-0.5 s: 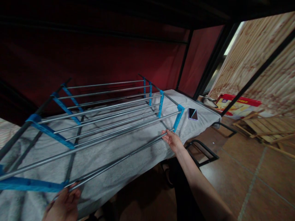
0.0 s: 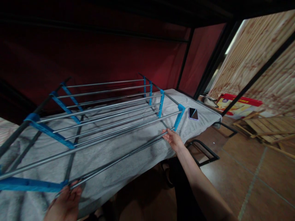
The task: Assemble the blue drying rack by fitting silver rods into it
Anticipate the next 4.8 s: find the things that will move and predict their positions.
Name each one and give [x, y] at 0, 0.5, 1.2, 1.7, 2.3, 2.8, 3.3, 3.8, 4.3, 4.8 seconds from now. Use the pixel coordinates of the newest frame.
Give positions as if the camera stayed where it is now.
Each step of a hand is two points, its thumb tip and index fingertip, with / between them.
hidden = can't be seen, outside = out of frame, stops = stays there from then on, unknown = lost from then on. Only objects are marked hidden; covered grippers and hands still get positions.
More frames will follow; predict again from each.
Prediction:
silver rod: [124, 158] [124, 157] [125, 157] [124, 157] [124, 156] [129, 153] [122, 157] stops
right hand: [167, 129]/[167, 130] [167, 129]/[168, 130] [159, 135]/[157, 137] [147, 143]/[148, 143] [147, 143]/[149, 143] [148, 143]/[149, 142] [128, 154]/[128, 159] [58, 193]/[59, 186] [58, 191]/[59, 188] [60, 188]/[62, 184]

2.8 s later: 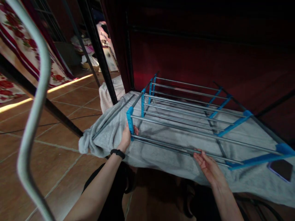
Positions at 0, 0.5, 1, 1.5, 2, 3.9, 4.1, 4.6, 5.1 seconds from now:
blue and silver drying rack: [182, 117] [180, 115] [179, 116] [178, 115] [179, 115] hidden [179, 112] [182, 117] [181, 117]
right hand: [201, 153]/[201, 152] [185, 149]/[180, 152] [135, 138]/[135, 135] [135, 137]/[134, 135] [136, 136]/[135, 134] [163, 147]/[159, 142] [158, 156]/[154, 151] [158, 148]/[155, 146] [158, 147]/[155, 144]

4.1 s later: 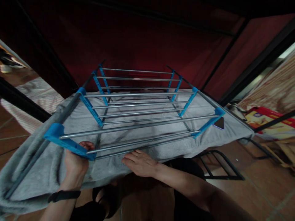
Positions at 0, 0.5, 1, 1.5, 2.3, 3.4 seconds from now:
silver rod: [145, 141] [149, 143] [149, 143] [151, 143] stops
blue and silver drying rack: [139, 107] [145, 112] stops
right hand: [129, 166]/[123, 163] [129, 155]/[126, 154] stops

